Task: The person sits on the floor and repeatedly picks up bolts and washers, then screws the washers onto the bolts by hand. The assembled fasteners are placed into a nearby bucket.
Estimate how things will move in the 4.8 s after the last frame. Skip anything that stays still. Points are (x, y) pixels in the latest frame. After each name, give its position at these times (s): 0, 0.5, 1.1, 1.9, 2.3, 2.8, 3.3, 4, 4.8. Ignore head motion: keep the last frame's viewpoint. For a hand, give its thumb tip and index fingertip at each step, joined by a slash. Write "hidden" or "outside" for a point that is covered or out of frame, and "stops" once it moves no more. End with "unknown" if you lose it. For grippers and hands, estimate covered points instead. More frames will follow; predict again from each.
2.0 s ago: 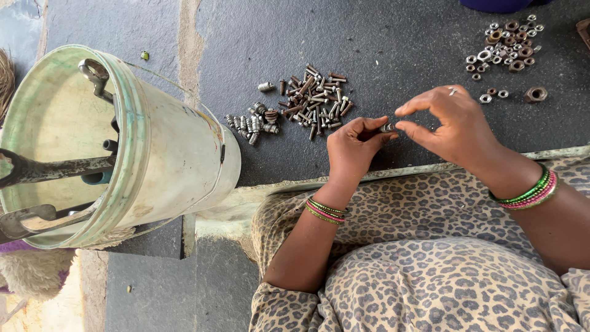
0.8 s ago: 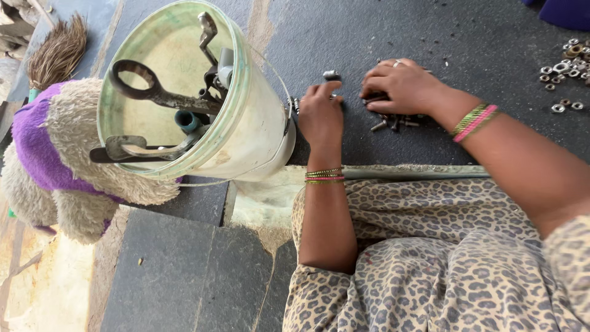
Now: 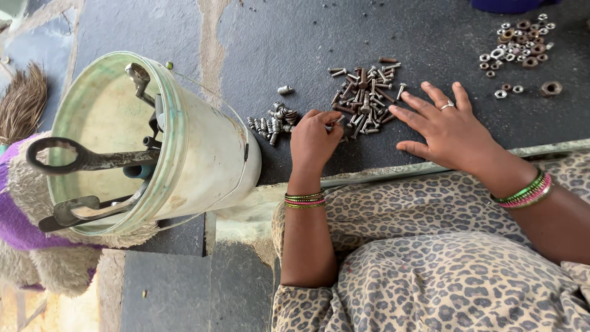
slim silver bolt: hidden (345, 115) (375, 122) (427, 122) (430, 114) (423, 113) (422, 114) (426, 110) (388, 96)
small silver hex nut: hidden hidden hidden hidden (459, 95) (430, 108) (427, 109) (429, 112) (393, 96)
left hand: (337, 124)/(337, 111) (351, 113)/(352, 107) (374, 126)/(373, 120) (423, 128)/(427, 116) (430, 124)/(430, 111) (423, 121)/(421, 111) (422, 122)/(420, 112) (421, 121)/(422, 112) (383, 110)/(385, 106)
right hand: (398, 148)/(391, 107) (394, 117)/(395, 100) (398, 129)/(400, 123) (499, 66)/(495, 59) (463, 101)/(455, 95) (432, 118)/(429, 105) (434, 119)/(429, 108) (435, 127)/(448, 117) (505, 55)/(503, 51)

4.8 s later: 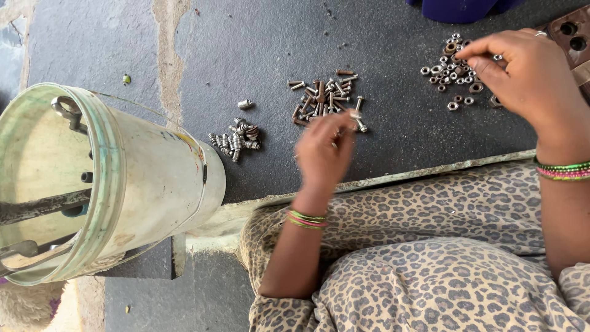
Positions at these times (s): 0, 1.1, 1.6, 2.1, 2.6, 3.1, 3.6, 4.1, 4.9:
slim silver bolt: (351, 114) (287, 130) stops
small silver hex nut: (356, 114) (286, 125) (286, 125) (286, 125) (286, 125) hidden hidden hidden hidden
silver bolt: hidden (372, 95) (380, 122) (388, 130) (369, 118) (318, 109) (279, 128) (277, 129) (272, 130)
small silver hex nut: hidden (415, 94) (389, 118) (395, 128) (374, 114) (323, 107) (281, 126) stops
dull steel bolt: (301, 153) (301, 153) (301, 153) (301, 153) (301, 153) (301, 153) (301, 153) (331, 148) (385, 137)
shiny hex nut: hidden hidden hidden hidden hidden hidden hidden (432, 84) (395, 132)
left hand: (349, 126)/(351, 122) (366, 105)/(361, 98) (381, 129)/(376, 123) (384, 132)/(381, 134) (372, 123)/(367, 120) (312, 116)/(309, 115) (279, 131)/(270, 124) (303, 143)/(306, 133) (379, 145)/(371, 138)
right hand: (471, 64)/(469, 58) (421, 103)/(415, 91) (396, 124)/(393, 114) (390, 128)/(413, 128) (423, 100)/(416, 93) (469, 56)/(464, 50) (444, 87)/(441, 79) (433, 87)/(440, 80) (399, 136)/(393, 124)

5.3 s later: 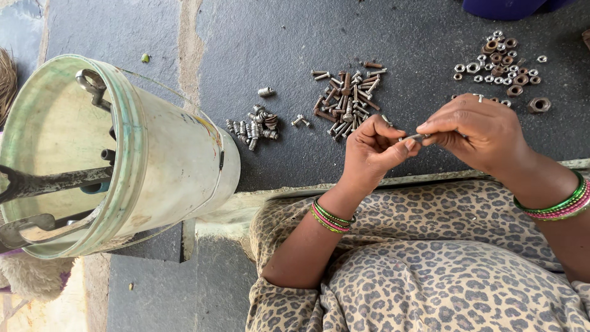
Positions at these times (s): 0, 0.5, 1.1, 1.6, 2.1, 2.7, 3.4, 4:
dull steel bolt: (412, 138) (422, 142) (401, 125) (387, 120) (310, 126) (307, 126) stops
shiny hex nut: (421, 136) (432, 141) (406, 121) (391, 118) (314, 127) (312, 127) stops
steel hex bolt: hidden hidden (323, 77) (323, 77) (323, 77) (322, 80) (404, 131) (410, 136)
left hand: (405, 141)/(397, 139) (411, 146)/(413, 140) (393, 131)/(394, 126) (383, 123)/(383, 121) (303, 129)/(303, 118) (315, 86)/(317, 72) (401, 138)/(390, 128) (405, 142)/(383, 148)
right hand: (422, 141)/(424, 130) (427, 155)/(435, 136) (469, 109)/(452, 101) (488, 94)/(482, 84) (475, 92)/(490, 83) (455, 95)/(452, 82) (417, 140)/(414, 128) (416, 149)/(427, 136)

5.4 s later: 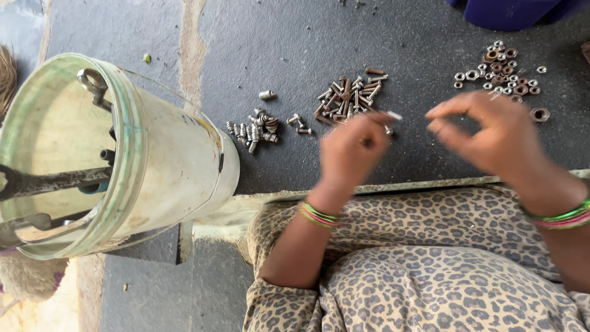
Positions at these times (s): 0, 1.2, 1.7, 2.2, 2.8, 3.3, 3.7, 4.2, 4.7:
steel hex bolt: (391, 115) hidden (303, 104) stops
small steel nut: (396, 116) hidden (306, 100) stops
short dark bolt: hidden hidden (404, 128) (417, 137) (395, 125) (410, 138) (412, 139) (286, 116) (286, 115)
small steel nut: hidden (455, 104) (410, 123) (424, 135) (398, 122) (415, 135) (417, 136) (288, 114) (286, 114)
small dark nut: hidden hidden (455, 81) (455, 81) (455, 81) (455, 81) (455, 81) (455, 81) (438, 101)
left hand: (383, 129)/(376, 138) (326, 109)/(322, 100) (397, 140)/(396, 132) (408, 148)/(407, 140) (392, 137)/(389, 135) (401, 148)/(398, 145) (406, 148)/(402, 144) (293, 114)/(290, 109) (311, 117)/(319, 103)
right hand: (435, 129)/(441, 115) (459, 109)/(463, 103) (418, 138)/(418, 124) (427, 142)/(425, 129) (454, 117)/(444, 118) (431, 138)/(436, 122) (428, 143)/(440, 129) (467, 90)/(471, 83) (444, 113)/(453, 107)

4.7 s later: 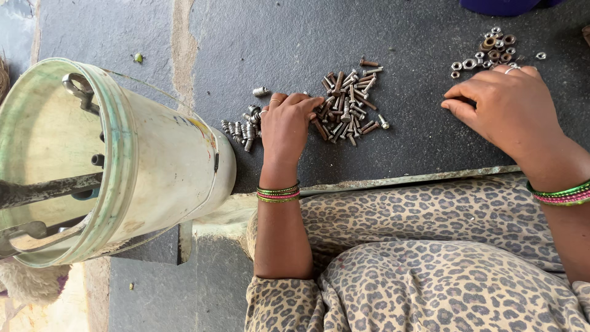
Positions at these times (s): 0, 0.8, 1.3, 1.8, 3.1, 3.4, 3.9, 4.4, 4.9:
rusty bolt: hidden (394, 122) (413, 136) (416, 133) (296, 120) stops
small dark nut: (442, 98) (416, 127) (415, 138) (421, 135) hidden hidden hidden hidden hidden
long silver bolt: hidden hidden hidden hidden hidden hidden (331, 129) (400, 137) (411, 134)
shiny hex nut: hidden hidden hidden hidden hidden hidden (434, 109) (412, 133) (418, 131)
left hand: (312, 112)/(319, 98) (390, 129)/(391, 120) (408, 141)/(406, 137) (411, 140)/(408, 134) (305, 123)/(300, 110) (339, 136)/(333, 124) (336, 132)/(338, 125) (395, 145)/(375, 138) (403, 145)/(382, 143)
right hand: (448, 108)/(458, 101) (424, 132)/(425, 118) (419, 143)/(427, 130) (459, 132)/(435, 132) (477, 88)/(491, 87) (458, 93)/(465, 87) (434, 120)/(431, 106) (415, 141)/(408, 129) (457, 118)/(432, 122)

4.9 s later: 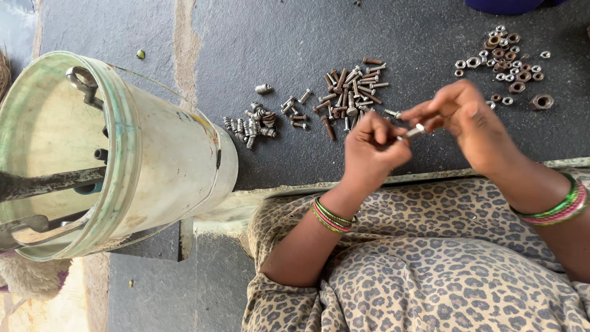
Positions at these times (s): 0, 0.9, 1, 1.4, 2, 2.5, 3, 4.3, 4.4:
long silver bolt: (412, 132) (302, 104) (291, 101) (283, 97) stops
shiny hex nut: (419, 128) (328, 104) (319, 102) (287, 93) stops
short steel bolt: hidden hidden hidden hidden hidden hidden (354, 134) (395, 116) (396, 117)
silver hex nut: hidden hidden hidden hidden (467, 91) (460, 90) (437, 102) (400, 114) (401, 116)
left hand: (404, 143)/(383, 140) (299, 117)/(293, 112) (291, 119)/(287, 114) (328, 116)/(333, 110) (359, 131)/(358, 120) (350, 128)/(348, 123) (358, 142)/(355, 124) (391, 121)/(365, 126) (392, 123)/(366, 127)
right hand: (459, 115)/(434, 120) (532, 59)/(532, 53) (515, 74)/(524, 64) (479, 88)/(489, 88) (476, 95)/(475, 85) (463, 97)/(458, 84) (442, 103)/(430, 98) (452, 109)/(441, 99) (454, 108)/(446, 96)

